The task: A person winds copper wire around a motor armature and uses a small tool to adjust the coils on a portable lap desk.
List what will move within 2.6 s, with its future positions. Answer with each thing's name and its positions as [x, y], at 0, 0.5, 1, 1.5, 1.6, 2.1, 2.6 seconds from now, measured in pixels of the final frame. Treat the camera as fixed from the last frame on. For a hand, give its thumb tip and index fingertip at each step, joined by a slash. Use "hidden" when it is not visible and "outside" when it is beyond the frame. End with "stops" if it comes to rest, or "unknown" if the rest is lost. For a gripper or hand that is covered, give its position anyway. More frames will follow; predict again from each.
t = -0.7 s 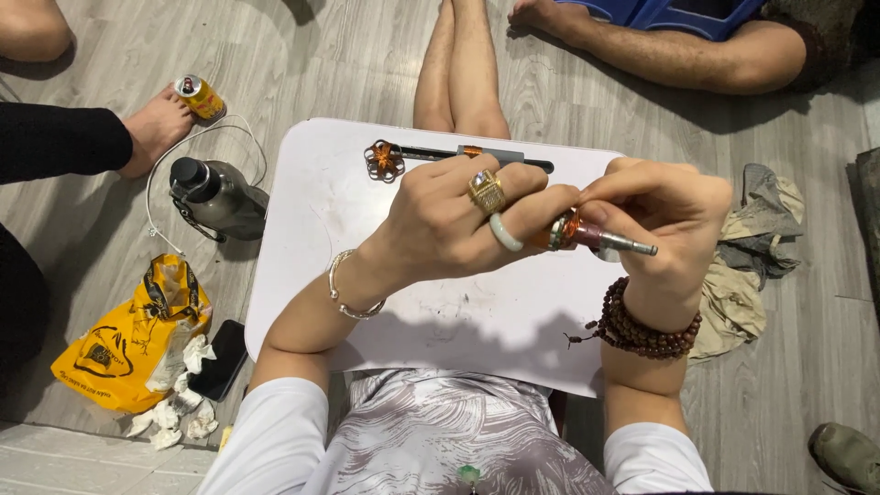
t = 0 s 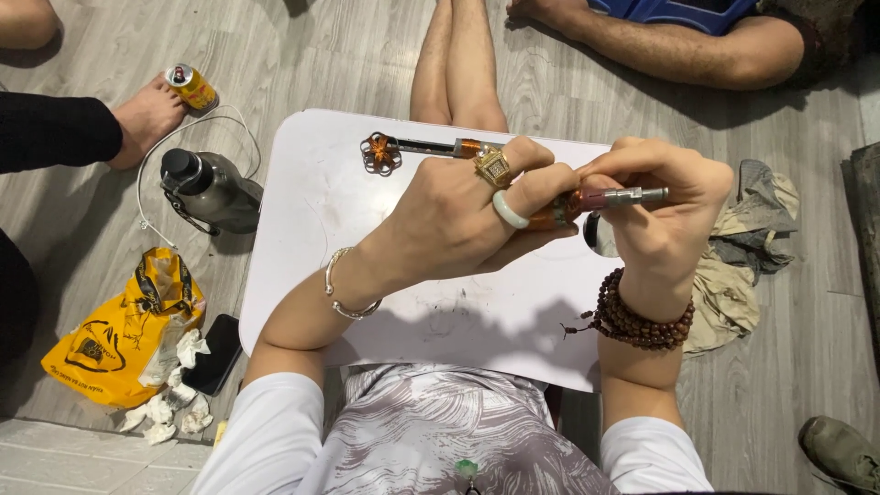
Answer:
copper-wound motor armature with reddish sleeve and steel shaft: [567, 205] [561, 195] [555, 187] [550, 184] [552, 185] [550, 186] [545, 174]
left hand: [572, 218]/[579, 165] [565, 202]/[577, 192] [568, 184]/[578, 184] [558, 181]/[569, 177] [558, 182]/[569, 178] [558, 179]/[574, 177] [559, 180]/[568, 165]
right hand: [582, 194]/[593, 176] [580, 203]/[584, 179] [576, 205]/[577, 175] [566, 200]/[573, 173] [565, 202]/[576, 173] [562, 188]/[562, 186] [567, 188]/[577, 179]

